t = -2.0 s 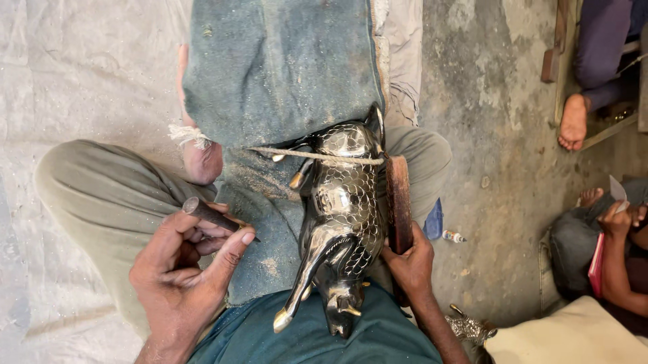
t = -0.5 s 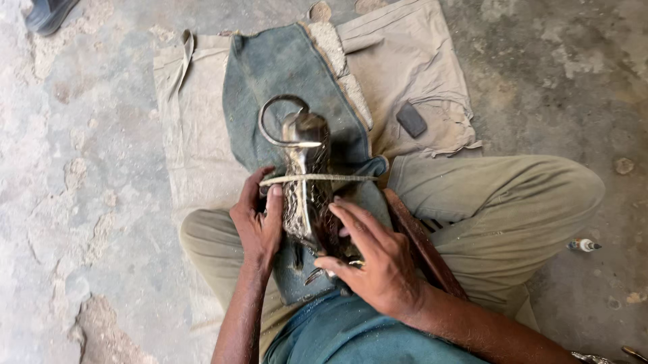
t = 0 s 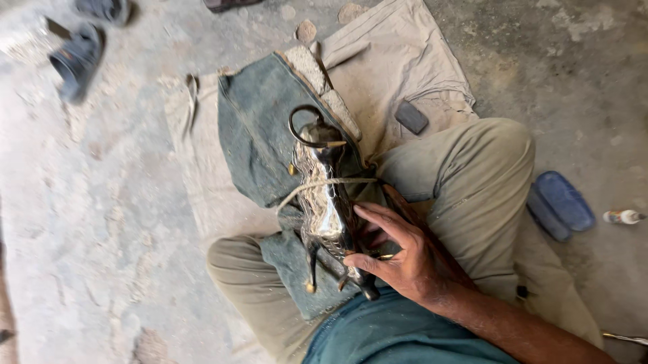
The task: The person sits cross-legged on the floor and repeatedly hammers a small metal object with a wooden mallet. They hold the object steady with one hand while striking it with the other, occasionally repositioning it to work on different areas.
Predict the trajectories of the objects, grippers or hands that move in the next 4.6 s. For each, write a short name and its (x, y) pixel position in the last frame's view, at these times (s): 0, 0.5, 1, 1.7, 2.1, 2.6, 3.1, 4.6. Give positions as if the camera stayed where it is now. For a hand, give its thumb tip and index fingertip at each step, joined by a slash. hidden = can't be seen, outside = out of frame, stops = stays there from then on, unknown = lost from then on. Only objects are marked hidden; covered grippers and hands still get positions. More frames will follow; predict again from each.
engraved metal bull figurine: (324, 197) (301, 217) (294, 218) (283, 216) (292, 210) (307, 208) stops
wooden mallet stick: (417, 224) (417, 224) (417, 224) (417, 224) (417, 224) (433, 246) (417, 181) (394, 146)
small steel chisel: hidden hidden hidden (250, 233) (257, 229) (259, 261) (293, 204) (319, 186)
speckled white block: (341, 113) (341, 113) (341, 113) (342, 126) (346, 151) (358, 148) stops
left hand: (300, 280)/(253, 257) (306, 295)/(238, 272) (319, 254)/(237, 222) (307, 233)/(245, 209) (313, 225)/(249, 202) (263, 266)/(260, 252) (312, 227)/(301, 205) (322, 212)/(313, 175)
right hand: (352, 262)/(360, 206) (311, 283)/(316, 210) (310, 286)/(317, 215) (332, 126)/(342, 104) (346, 158)/(357, 138) (441, 260)/(432, 203) (461, 206)/(443, 164) (478, 155)/(459, 112)

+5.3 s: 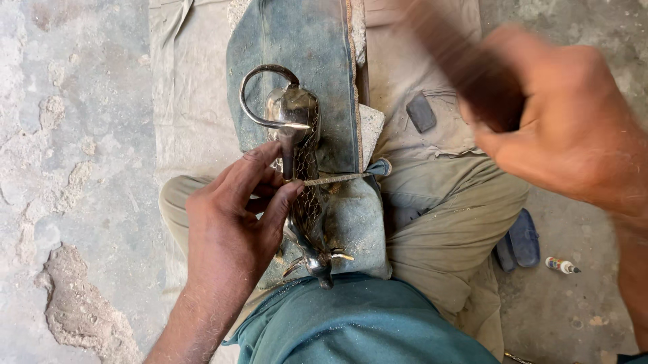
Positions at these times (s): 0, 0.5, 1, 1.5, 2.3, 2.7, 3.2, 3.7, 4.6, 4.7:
wooden mallet stick: (476, 71) (405, 118) (411, 77) (430, 113) (419, 116) (414, 145) (385, 135) (398, 158) (522, 139) (415, 194)
small steel chisel: (288, 159) (299, 162) (301, 168) (302, 163) (314, 164) (308, 173) (280, 161) (301, 164) (311, 179) (309, 182)
left hand: (296, 190)/(278, 143) (309, 197)/(295, 147) (312, 199)/(294, 159) (306, 195)/(294, 151) (315, 202)/(310, 154) (312, 198)/(305, 154) (302, 194)/(280, 153) (308, 199)/(295, 153) (312, 203)/(304, 169) (313, 202)/(302, 164)
right hand: (462, 118)/(444, 82) (478, 143)/(465, 108) (466, 135)/(457, 92) (485, 140)/(473, 109) (474, 164)/(465, 127) (488, 154)/(474, 110) (472, 141)/(438, 95) (483, 167)/(466, 122) (495, 174)/(498, 138) (496, 184)/(483, 149)

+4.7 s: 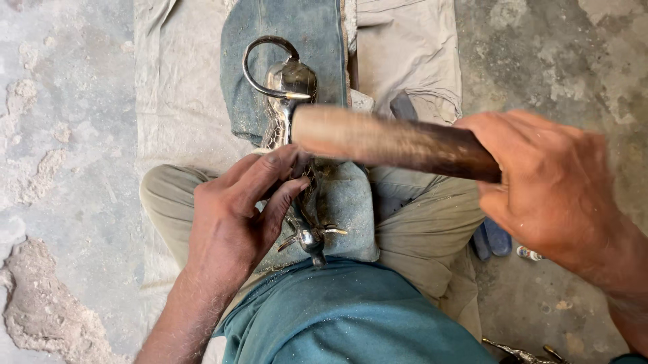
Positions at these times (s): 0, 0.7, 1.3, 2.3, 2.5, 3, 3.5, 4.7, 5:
wooden mallet stick: (415, 145) (390, 167) (333, 131) (367, 186) (371, 206) (343, 221) (280, 252) (309, 238) (247, 267)
small steel chisel: (301, 165) (276, 180) (256, 192) hidden hidden hidden hidden hidden hidden
left hand: (304, 185)/(294, 147) (284, 192)/(278, 173) (274, 193)/(253, 187) (250, 205)/(232, 199) (248, 220)/(237, 207) (244, 247)/(249, 210) (254, 227)/(240, 212) (238, 261)/(222, 221) (239, 262)/(218, 224)
right hand: (475, 170)/(463, 136) (451, 170)/(436, 132) (419, 158)/(416, 140) (378, 177)/(376, 154) (378, 194)/(374, 163) (369, 195)/(350, 163) (363, 204)/(363, 179) (340, 193)/(352, 179) (349, 217)/(345, 202)

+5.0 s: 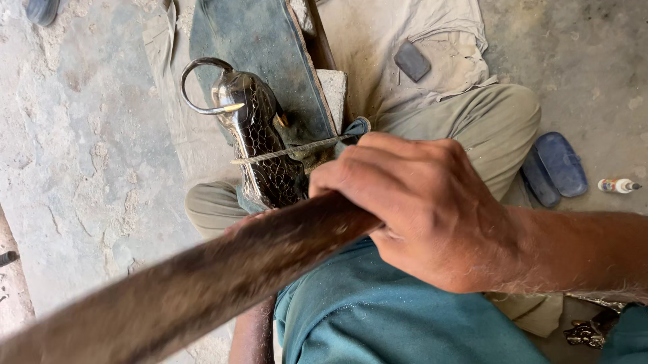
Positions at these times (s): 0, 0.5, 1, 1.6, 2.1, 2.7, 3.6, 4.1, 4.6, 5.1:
engraved metal bull figurine: (263, 150) (263, 150) (263, 150) (263, 150) (263, 150) (263, 150) (263, 150) (263, 150) (273, 161) (293, 179)
wooden mallet stick: (253, 263) (293, 232) (318, 223) (323, 222) (329, 215) (290, 224) (348, 165) (409, 210) (388, 179) (451, 195)
small steel chisel: hidden hidden hidden hidden hidden hidden (270, 225) (240, 178) (294, 135) (278, 147)
left hand: (283, 253)/(259, 223) (279, 247)/(262, 216) (282, 247)/(259, 220) (229, 279)/(252, 230) (280, 237)/(260, 235) (282, 238)/(261, 234) (293, 221)/(273, 216) (259, 185)/(241, 168) (277, 150)/(272, 125) (298, 171)/(285, 147)
right hand: (346, 198)/(334, 185) (331, 187)/(332, 169) (327, 195)/(330, 169) (333, 189)/(348, 175) (344, 191)/(338, 176) (346, 181)/(352, 173) (380, 141)/(382, 144) (419, 245)/(426, 222) (374, 228)/(366, 205) (445, 233)/(448, 211)

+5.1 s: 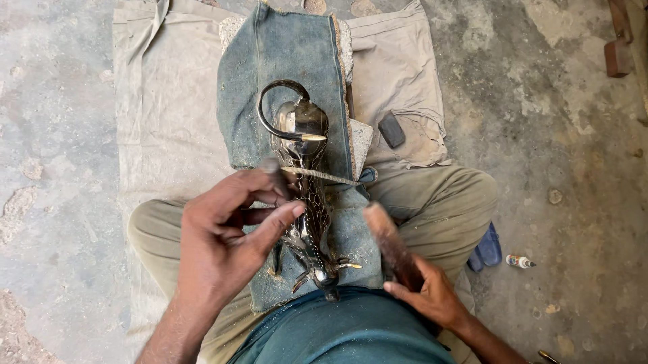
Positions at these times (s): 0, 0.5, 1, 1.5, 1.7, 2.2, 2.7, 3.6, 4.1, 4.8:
wooden mallet stick: (395, 251) (422, 205) (475, 197) (449, 197) (452, 205) (425, 228) (438, 228) (396, 242) (344, 231) (369, 259)
small steel chisel: (277, 180) (268, 165) (321, 179) (340, 187) (342, 191) (347, 196) (347, 194) (271, 229) (257, 164) (216, 191)
thin rope loop: (320, 175) (320, 175) (320, 175) (320, 175) (320, 175) (320, 175) (320, 175) (320, 175) (311, 179) (317, 237)
left hand: (294, 209)/(285, 181) (279, 194)/(276, 160) (310, 205)/(326, 166) (313, 216)/(345, 170) (303, 222)/(343, 178) (297, 227)/(345, 181) (302, 222)/(343, 178) (272, 222)/(281, 209) (257, 182)/(254, 157) (246, 212)/(231, 194)
right hand: (387, 287)/(390, 265) (384, 265)/(388, 223) (400, 266)/(417, 238) (416, 265)/(429, 225) (419, 265)/(433, 232) (426, 267)/(441, 240) (424, 259)/(442, 247) (392, 286)/(406, 257) (319, 277)/(322, 263) (367, 288)/(384, 253)

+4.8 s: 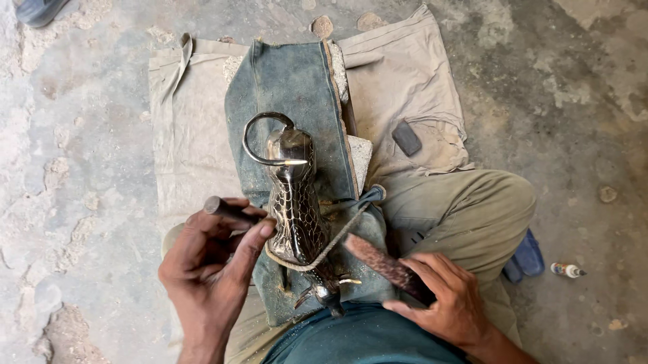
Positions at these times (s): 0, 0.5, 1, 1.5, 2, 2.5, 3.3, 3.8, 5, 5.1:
wooden mallet stick: (393, 271) (461, 177) (345, 178) (320, 182) (311, 144) (386, 183) (389, 152) (390, 181) (398, 224) (393, 246)
small steel chisel: (233, 211) (237, 189) hidden hidden hidden hidden (265, 190) hidden (214, 250) (211, 246)
left hand: (262, 230)/(247, 214) (270, 195)/(238, 179) (259, 208)/(238, 196) (261, 217)/(235, 207) (266, 208)/(244, 185) (264, 211)/(250, 185) (273, 205)/(262, 177) (275, 211)/(267, 180) (249, 254)/(220, 224) (239, 255)/(215, 228)
right hand: (392, 301)/(409, 264) (438, 264)/(451, 237) (448, 181)/(430, 140) (426, 176)/(412, 142) (419, 159)/(412, 120) (457, 186)/(441, 152) (452, 183)/(451, 144) (445, 188)/(428, 152) (383, 266)/(385, 240) (380, 279)/(381, 256)

